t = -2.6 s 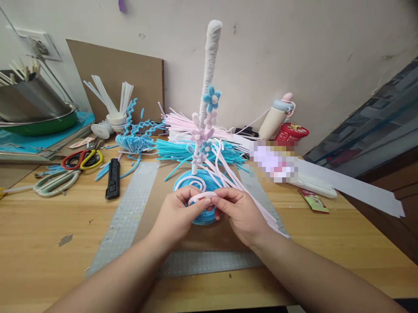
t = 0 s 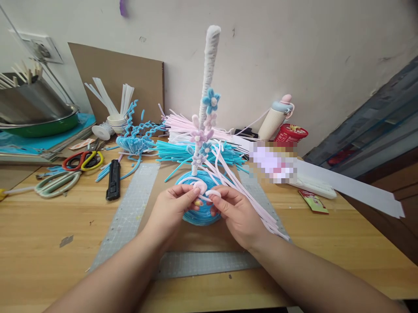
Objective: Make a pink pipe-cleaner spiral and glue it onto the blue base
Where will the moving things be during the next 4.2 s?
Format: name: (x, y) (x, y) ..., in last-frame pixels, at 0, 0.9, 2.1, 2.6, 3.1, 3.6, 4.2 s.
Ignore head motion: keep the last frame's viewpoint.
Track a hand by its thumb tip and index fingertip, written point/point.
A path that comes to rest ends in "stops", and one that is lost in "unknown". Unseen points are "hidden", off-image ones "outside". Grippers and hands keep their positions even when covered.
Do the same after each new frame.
tightly coiled pink pipe cleaner: (201, 190) (211, 199) (213, 206) (210, 204) (209, 194) (209, 195) (208, 200)
left hand: (203, 189)/(200, 193) (214, 200)/(208, 206) (211, 210)/(211, 212) (211, 205)/(206, 210) (211, 197)/(206, 204) (212, 198)/(207, 204) (210, 203)/(207, 210)
right hand: (213, 197)/(211, 201) (230, 183)/(228, 187) (225, 197)/(225, 194) (252, 169)/(252, 168) (212, 197)/(212, 203) (211, 199)/(213, 203) (212, 197)/(212, 212)

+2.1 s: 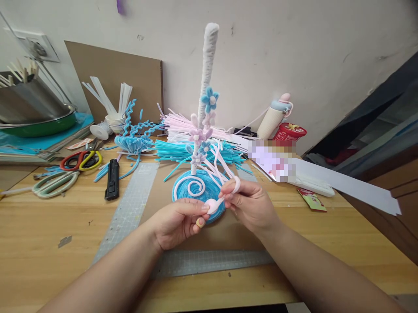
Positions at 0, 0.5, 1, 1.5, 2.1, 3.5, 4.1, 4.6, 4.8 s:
tightly coiled pink pipe cleaner: (212, 205) (209, 203) (208, 193) (208, 194) (207, 199) (207, 209) (210, 200) stops
left hand: (210, 209)/(210, 211) (210, 204)/(206, 209) (210, 196)/(205, 203) (211, 197)/(206, 203) (209, 202)/(206, 209) (201, 199)/(203, 205) (207, 200)/(203, 205) (211, 203)/(204, 207) (212, 202)/(204, 209)
right hand: (224, 195)/(224, 193) (251, 168)/(251, 167) (211, 196)/(211, 202) (210, 198)/(212, 202) (211, 196)/(211, 211) (206, 208)/(209, 220) (211, 198)/(209, 207) stops

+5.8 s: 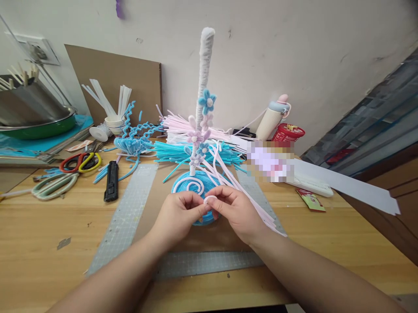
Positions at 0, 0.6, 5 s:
tightly coiled pink pipe cleaner: (210, 200) (208, 201) (202, 214)
left hand: (211, 204)/(204, 212) (207, 204)/(204, 209) (83, 238)/(96, 223)
right hand: (207, 198)/(207, 197) (207, 202)/(206, 208) (201, 210)/(203, 216)

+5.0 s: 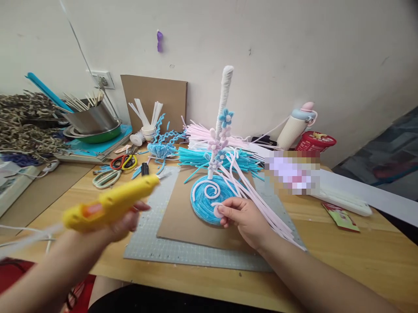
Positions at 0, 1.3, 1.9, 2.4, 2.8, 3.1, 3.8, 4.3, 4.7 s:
tightly coiled pink pipe cleaner: (218, 210) (219, 212) (218, 212) (219, 213) (219, 216) (220, 218) (219, 217) (216, 222) (217, 231)
yellow hot glue gun: (114, 203) (176, 241) (175, 242) (173, 242) (174, 244) (174, 243) (163, 205) stops
left hand: (138, 211)/(142, 205) (183, 251)/(183, 247) (179, 248)/(179, 252) (178, 247)/(177, 255) (182, 254)/(182, 246) (181, 253)/(182, 247) (157, 212)/(155, 203) (203, 201)/(205, 205) (216, 225)/(209, 226)
right hand: (218, 207)/(219, 213) (220, 212)/(221, 218) (220, 213)/(220, 218) (220, 214)/(220, 218) (219, 212)/(220, 218) (219, 214)/(222, 218) (218, 213)/(221, 218) (215, 218)/(217, 223) (214, 228)/(216, 232)

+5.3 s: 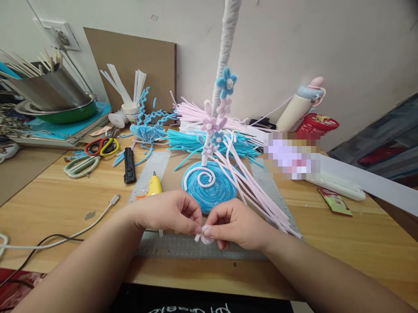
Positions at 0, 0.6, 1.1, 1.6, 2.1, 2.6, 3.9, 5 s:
tightly coiled pink pipe cleaner: (206, 235) (210, 226) (214, 216) (214, 213) (217, 219) (220, 236) (209, 202) (210, 203)
left hand: (204, 234)/(197, 237) (206, 226)/(202, 226) (211, 214)/(206, 215) (213, 211)/(209, 212) (216, 217)/(209, 212) (216, 235)/(218, 233) (211, 198)/(203, 201) (216, 201)/(207, 205)
right hand: (203, 235)/(207, 238) (206, 223)/(210, 228) (210, 212)/(214, 217) (213, 208)/(216, 213) (214, 215)/(215, 220) (217, 231)/(216, 234) (215, 197)/(212, 203) (210, 203)/(211, 208)

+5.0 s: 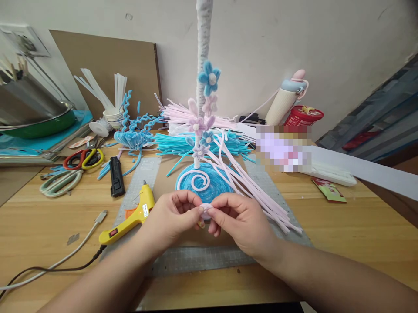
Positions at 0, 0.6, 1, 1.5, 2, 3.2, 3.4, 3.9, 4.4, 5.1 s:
tightly coiled pink pipe cleaner: (206, 211) (210, 207) (211, 206) (212, 205) (189, 187) (195, 196) (198, 200) (194, 199) (201, 212) (209, 228)
loose pale pink pipe-cleaner spiral: (197, 181) (197, 181) (197, 181) (197, 181) (197, 181) (209, 207) (215, 214) (230, 177) (194, 296) (227, 251)
left hand: (211, 208)/(203, 213) (214, 210)/(202, 211) (211, 212)/(204, 213) (210, 211)/(205, 215) (191, 187)/(185, 193) (195, 195)/(194, 200) (198, 199)/(206, 195) (192, 196)/(197, 198) (203, 208)/(204, 213) (213, 228)/(210, 230)
right hand: (205, 212)/(207, 216) (206, 210)/(211, 212) (207, 212)/(211, 210) (208, 209)/(213, 209) (216, 197)/(213, 190) (214, 198)/(210, 192) (215, 192)/(213, 191) (230, 173)/(234, 173) (236, 203)/(230, 196) (211, 223)/(212, 225)

